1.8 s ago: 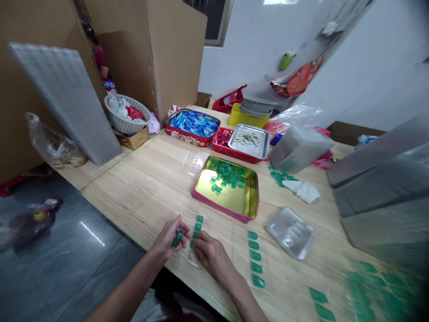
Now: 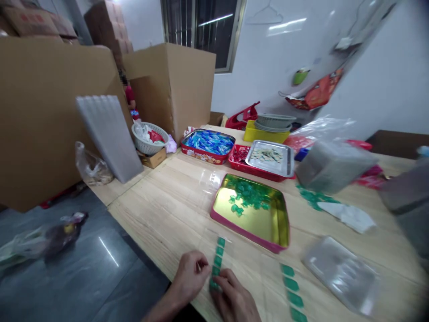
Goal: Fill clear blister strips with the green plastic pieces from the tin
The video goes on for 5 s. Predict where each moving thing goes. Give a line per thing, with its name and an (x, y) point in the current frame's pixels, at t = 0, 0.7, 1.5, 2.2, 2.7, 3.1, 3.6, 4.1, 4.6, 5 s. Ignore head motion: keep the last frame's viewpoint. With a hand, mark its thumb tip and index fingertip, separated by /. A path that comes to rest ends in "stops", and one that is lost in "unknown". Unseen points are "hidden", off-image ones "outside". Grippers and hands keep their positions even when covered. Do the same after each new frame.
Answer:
clear blister strip: (217, 267) (270, 288) stops
clear blister strip: hidden (195, 253) (226, 284) stops
handful of green plastic pieces: hidden hidden (213, 272) (225, 264) (222, 264) (223, 259) (228, 257) (219, 251) (217, 252) (220, 249)
left hand: (206, 267)/(209, 268) (181, 244)/(179, 250) (209, 233)/(223, 251) (228, 271)/(228, 262) (224, 261)/(220, 262) (225, 256)/(220, 255) (217, 249)/(215, 245) (213, 247)/(216, 244) (214, 240)/(217, 245) (222, 248)/(217, 246)
right hand: (219, 290)/(209, 283) outside/(272, 316) (216, 281)/(206, 269) (227, 268)/(227, 268) (228, 269)/(226, 273) (230, 269)/(226, 275) (245, 266)/(252, 275) (226, 253)/(229, 252) (226, 250)/(230, 250) (224, 247)/(229, 247)

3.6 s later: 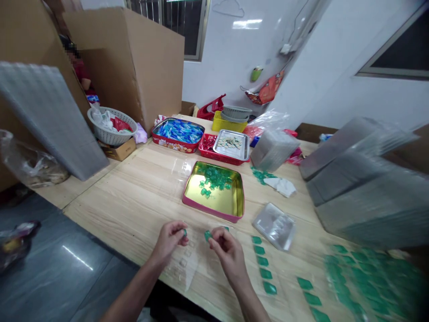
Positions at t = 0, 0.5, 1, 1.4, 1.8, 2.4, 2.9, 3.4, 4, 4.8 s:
handful of green plastic pieces: (196, 234) (187, 232) (186, 232) (189, 229) (184, 229) (178, 225) (186, 229) (187, 231) (186, 233) (187, 235)
left hand: (186, 230)/(184, 227) (182, 229)/(185, 226) (183, 222)/(186, 227) (190, 228)/(186, 228) (185, 230)/(188, 227) (172, 207)/(183, 214) (190, 231)/(187, 224) (187, 230)/(186, 234) (184, 239)/(183, 237) (186, 237)/(187, 230)
right hand: (209, 239)/(214, 245) (193, 231)/(197, 230) (193, 230)/(197, 228) (192, 227)/(196, 226) (194, 231)/(193, 232) (195, 227)/(188, 229) (190, 231)/(190, 231) (189, 233)/(191, 232) (187, 238)/(190, 237) (187, 239)/(191, 237)

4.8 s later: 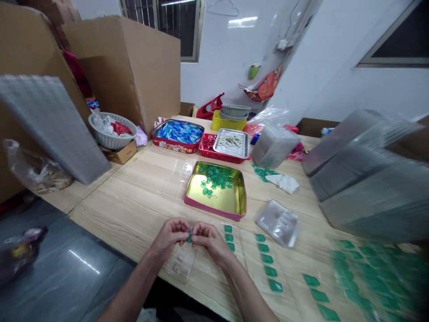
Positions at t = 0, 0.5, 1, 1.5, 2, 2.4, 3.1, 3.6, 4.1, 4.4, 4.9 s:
clear blister strip: (185, 252) (185, 252) (185, 252) (185, 252) (186, 250) (183, 242) stops
handful of green plastic pieces: hidden hidden hidden hidden hidden hidden hidden (205, 190) (188, 219) (182, 232) (181, 237)
left hand: (189, 237)/(189, 230) (191, 237)/(190, 234) (188, 235)/(186, 236) (182, 232)/(186, 236) (183, 229)/(186, 233) (183, 229)/(187, 233) (187, 232)/(190, 235) (187, 228)/(188, 231) (179, 207)/(190, 212) (184, 223)/(184, 229) (186, 230)/(182, 230)
right hand: (190, 238)/(194, 236) (192, 234)/(196, 234) (196, 239)/(192, 239) (197, 237)/(192, 237) (195, 234)/(194, 235) (195, 232)/(194, 234) (198, 233)/(194, 234) (211, 193)/(203, 190) (193, 223)/(184, 216) (189, 229)/(187, 228) (187, 234)/(184, 229)

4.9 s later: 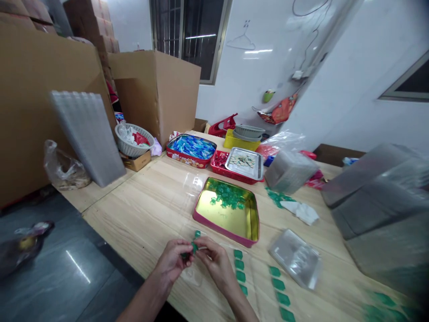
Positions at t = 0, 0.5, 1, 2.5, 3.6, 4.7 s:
handful of green plastic pieces: (189, 253) (178, 248) (185, 248) (195, 255) hidden hidden
green plastic piece: hidden hidden hidden (214, 200) (194, 264) (186, 280)
left hand: (195, 246)/(190, 246) (178, 233)/(183, 239) (181, 232)/(188, 238) (194, 255)/(195, 259) (194, 265)/(192, 262) (169, 251)/(175, 246)
right hand: (196, 251)/(193, 245) (198, 253)/(192, 252) (190, 253)/(183, 247) (218, 203)/(213, 199) (193, 264)/(195, 262) (195, 279)/(188, 281)

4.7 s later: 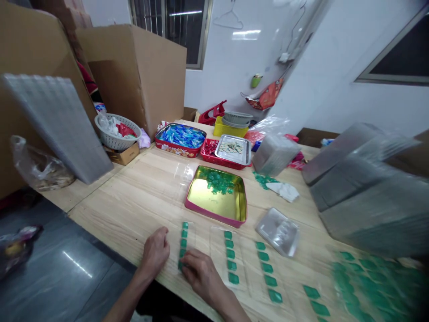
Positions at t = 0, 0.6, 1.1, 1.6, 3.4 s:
clear blister strip: (231, 255) (231, 255) (231, 255) (231, 255) outside
clear blister strip: (183, 246) (208, 252) (383, 319) outside hidden
clear blister strip: (267, 268) (267, 268) (267, 268) (267, 268) outside
green plastic piece: (181, 266) (196, 273) hidden hidden hidden
left hand: (164, 241)/(170, 235) (176, 244)/(175, 237) (216, 248)/(214, 241) (206, 241)/(209, 234) (350, 306)/(325, 273)
right hand: (189, 264)/(183, 266) (215, 260)/(206, 248) outside outside outside

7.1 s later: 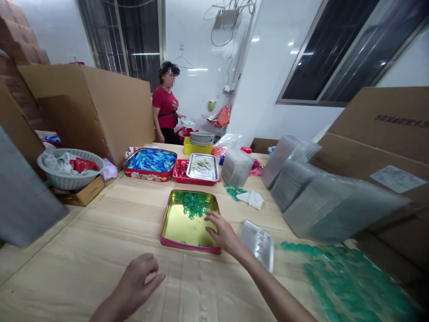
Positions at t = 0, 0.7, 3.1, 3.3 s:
handful of green plastic pieces: (194, 209) (195, 207) hidden (192, 295)
left hand: (161, 271)/(155, 280) (196, 202)/(194, 201) unknown
right hand: (209, 227)/(204, 221) (198, 212)/(193, 204) (204, 304)/(207, 284) (204, 314)/(212, 291)

